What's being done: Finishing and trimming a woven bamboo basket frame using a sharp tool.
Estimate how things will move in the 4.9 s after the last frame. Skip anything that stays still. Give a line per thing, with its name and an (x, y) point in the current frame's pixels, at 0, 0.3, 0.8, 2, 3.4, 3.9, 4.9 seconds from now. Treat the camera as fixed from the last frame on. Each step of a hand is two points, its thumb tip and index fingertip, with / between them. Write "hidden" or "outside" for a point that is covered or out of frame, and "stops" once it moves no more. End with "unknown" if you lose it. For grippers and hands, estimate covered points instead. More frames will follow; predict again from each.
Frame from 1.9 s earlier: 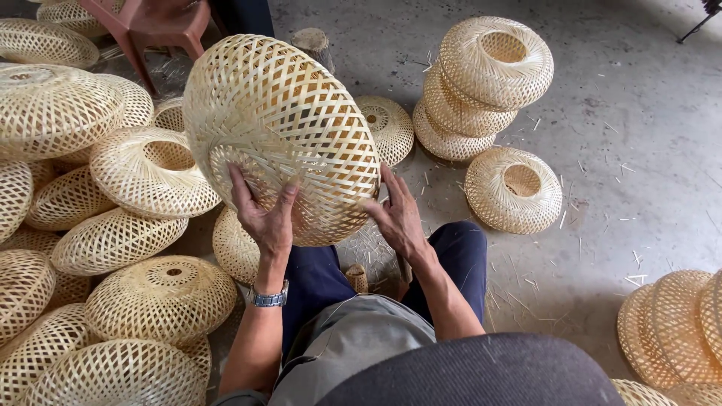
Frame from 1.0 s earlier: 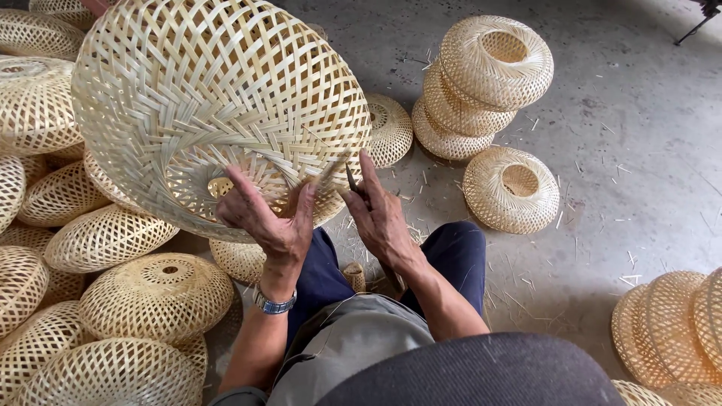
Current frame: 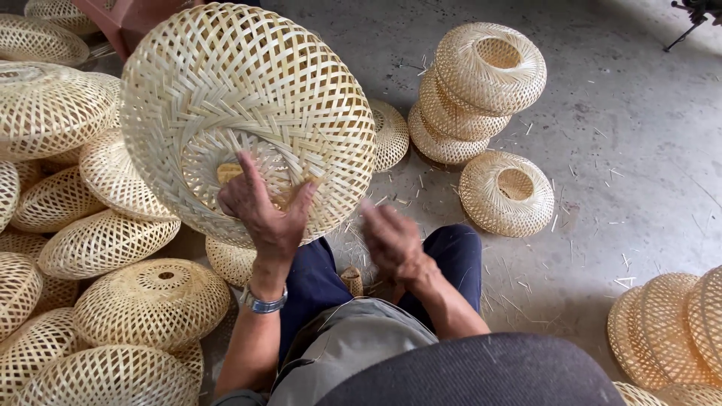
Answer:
round woven bamboo basket: (248, 124) (267, 121) (262, 118) (244, 128) (232, 115) (228, 110) (251, 114)
long-handled trimming knife: (395, 262) (423, 215) (395, 207) (404, 230) (408, 194) (416, 189) (419, 189)
left hand: (316, 182)/(238, 154) (306, 189)/(232, 143) (315, 194)/(236, 146) (324, 185)/(240, 155) (324, 196)/(255, 149) (321, 199)/(254, 148) (320, 205)/(257, 144)
right hand: (366, 222)/(365, 201) (396, 183)/(411, 138) (363, 193)/(374, 138) (379, 162)/(384, 132) (347, 182)/(345, 128) (359, 176)/(358, 124) (360, 177)/(341, 141)

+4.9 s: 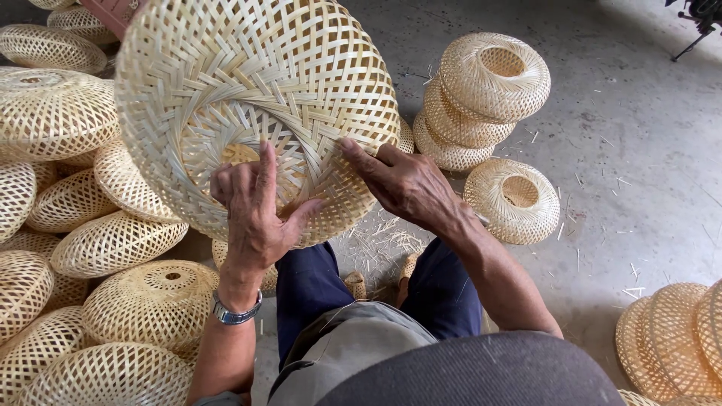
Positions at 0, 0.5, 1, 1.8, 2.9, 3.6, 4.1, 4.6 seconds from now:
round woven bamboo basket: (257, 115) (276, 112) (275, 107) (317, 127) (300, 90) (278, 91) (271, 85) (255, 81)
long-handled trimming knife: (422, 189) (421, 194) (454, 191) (467, 183) (433, 183) (461, 187) (424, 198) (441, 190)
left hand: (324, 205)/(263, 144) (327, 211)/(278, 133) (322, 210)/(285, 127) (333, 211)/(307, 120) (371, 180)/(324, 107) (349, 182)/(289, 119) (355, 187)/(295, 124) (355, 186)/(301, 127)
right hand: (364, 178)/(345, 141) (373, 188)/(363, 149) (379, 177)/(351, 154) (391, 176)/(375, 140) (392, 156)/(393, 116) (421, 151)/(426, 106) (382, 181)/(400, 122) (386, 167)/(401, 111)

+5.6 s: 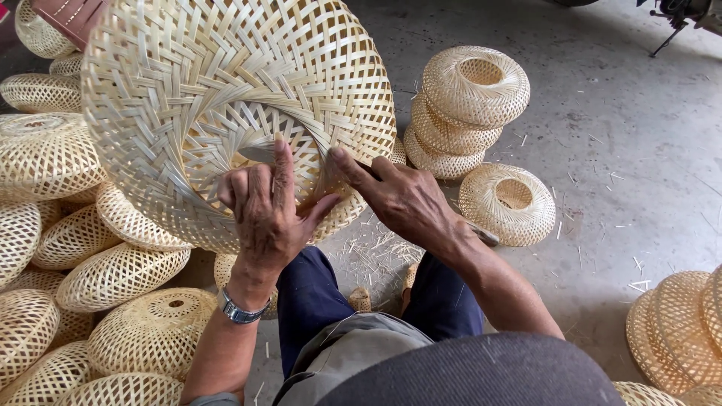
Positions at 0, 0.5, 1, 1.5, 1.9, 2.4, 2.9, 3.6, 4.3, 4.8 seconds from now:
round woven bamboo basket: (238, 114) (241, 123) (246, 122) (253, 128) (253, 126) (248, 123) (247, 128) (248, 131) (258, 147) (265, 160)
long-handled trimming knife: (426, 203) (423, 205) (400, 220) (394, 212) (434, 199) (385, 202) (396, 206) (386, 215) (423, 218) (409, 290)
left hand: (340, 199)/(278, 142) (337, 200)/(270, 143) (342, 199)/(277, 148) (343, 201)/(272, 155) (327, 206)/(254, 158) (334, 210)/(260, 166) (333, 210)/(258, 166) (311, 205)/(228, 164) (310, 212)/(233, 175) (303, 217)/(233, 179)
right hand: (368, 184)/(339, 150) (364, 184)/(354, 143) (351, 173)/(351, 127) (344, 182)/(339, 149) (398, 162)/(399, 126) (347, 189)/(347, 132) (352, 170)/(347, 138) (352, 205)/(363, 149) (398, 163)/(403, 133) (401, 247)/(393, 249)

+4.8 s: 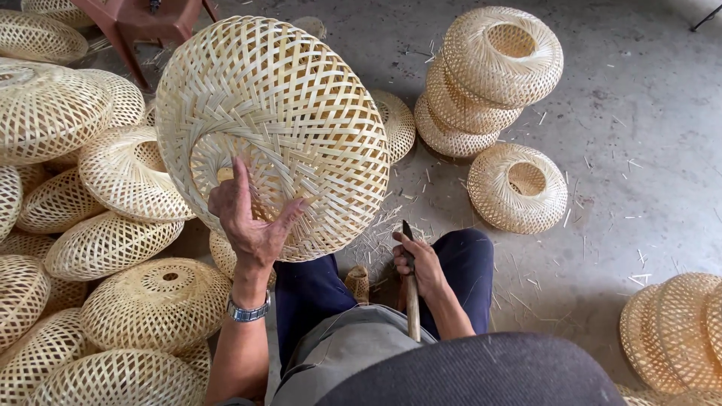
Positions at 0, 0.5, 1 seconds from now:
round woven bamboo basket: (272, 138) (247, 137) (236, 141)
long-handled trimming knife: (411, 280) (387, 238) (383, 233)
left hand: (310, 203)/(235, 158) (313, 202)/(232, 169) (317, 210)/(236, 183)
right hand: (406, 235)/(397, 236) (359, 213)/(369, 173) (346, 202)/(347, 158)

